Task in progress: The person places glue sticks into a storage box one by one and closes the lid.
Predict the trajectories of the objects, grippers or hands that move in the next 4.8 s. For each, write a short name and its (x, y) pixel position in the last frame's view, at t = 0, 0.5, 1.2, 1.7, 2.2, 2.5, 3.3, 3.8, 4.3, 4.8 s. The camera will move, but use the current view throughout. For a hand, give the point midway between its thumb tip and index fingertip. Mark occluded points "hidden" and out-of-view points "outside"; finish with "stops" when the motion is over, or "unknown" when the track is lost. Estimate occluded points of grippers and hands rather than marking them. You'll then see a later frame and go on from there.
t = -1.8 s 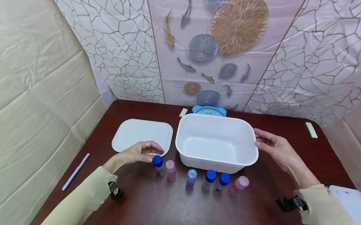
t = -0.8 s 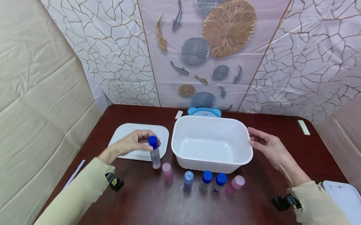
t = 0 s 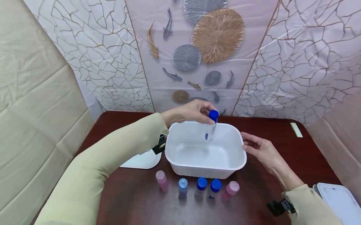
clear glue stick with dark blue cap: (212, 125) (225, 135) (224, 144) stops
pink glue stick: (162, 181) (162, 181) (162, 181) (162, 181) (162, 181) (162, 181) (160, 183) (174, 149) (211, 141) (220, 156)
left hand: (218, 119) (232, 131) (231, 141) (233, 131) (177, 157) (165, 167) (166, 179) (183, 139) (220, 134) (229, 153)

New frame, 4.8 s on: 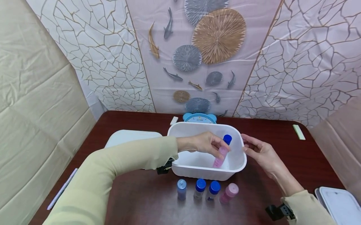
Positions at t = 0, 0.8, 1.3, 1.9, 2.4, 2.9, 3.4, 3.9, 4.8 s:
light blue glue stick: (182, 189) (182, 189) (182, 189) (182, 189) (182, 189) (181, 189) (180, 161) (198, 131) (204, 143)
left hand: (229, 154) (234, 160) (226, 150) (181, 175) (184, 183) (187, 188) (188, 147) (204, 123) (211, 138)

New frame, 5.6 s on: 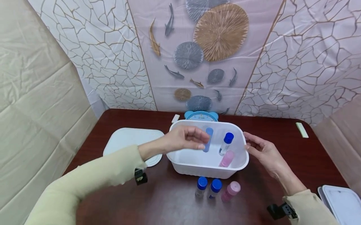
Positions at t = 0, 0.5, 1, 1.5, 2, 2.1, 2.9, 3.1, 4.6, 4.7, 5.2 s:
clear glue stick with dark blue cap: (201, 186) (201, 186) (201, 186) (200, 187) (200, 167) (201, 152) (208, 152) stops
left hand: (209, 143) (200, 175) (204, 180) (205, 186) (205, 160) (206, 145) (215, 148) (215, 152) (211, 183) (214, 184) (220, 187)

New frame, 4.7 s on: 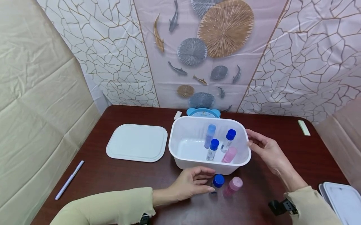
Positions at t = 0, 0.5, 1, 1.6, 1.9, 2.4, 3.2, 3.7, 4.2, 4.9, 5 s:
labeled glue stick with dark blue cap: (217, 184) (217, 184) (216, 196) (196, 131) (194, 133) stops
left hand: (216, 179) (222, 183) (221, 192) (200, 127) (199, 132) (199, 135) (199, 129) (217, 155) (229, 183) (241, 188) (242, 189)

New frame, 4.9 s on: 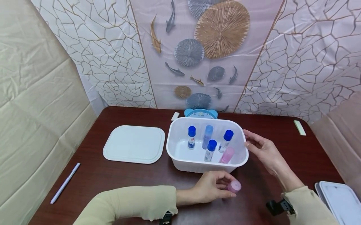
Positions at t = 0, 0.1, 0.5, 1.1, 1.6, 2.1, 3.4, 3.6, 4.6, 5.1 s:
pink glue stick: (232, 188) (232, 190) (226, 171) (192, 138) (191, 148) (191, 151) stops
white plastic box lid: (134, 144) (134, 144) (134, 144) (134, 144) (134, 144) (134, 144) (134, 144) (134, 144) (131, 143) (126, 126)
left hand: (239, 188) (239, 189) (231, 166) (198, 134) (197, 147) (196, 150) (117, 128) (113, 133) (110, 134) (105, 125)
right hand: (247, 136) (247, 136) (247, 136) (247, 136) (247, 136) (246, 137) (245, 136) (246, 136) (247, 136) (238, 122)

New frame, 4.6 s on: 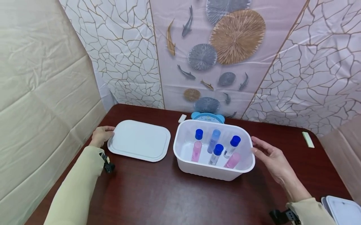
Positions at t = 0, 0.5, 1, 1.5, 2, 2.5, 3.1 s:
white plastic box lid: (139, 141) (136, 124) (145, 120) (158, 120) (188, 107) (218, 102) (220, 128)
left hand: (119, 131) (114, 122) (124, 112) (131, 105) (150, 98) (172, 95) (182, 121)
right hand: (255, 142) (248, 127) (193, 128) (193, 128) (232, 117) (261, 115) (261, 129)

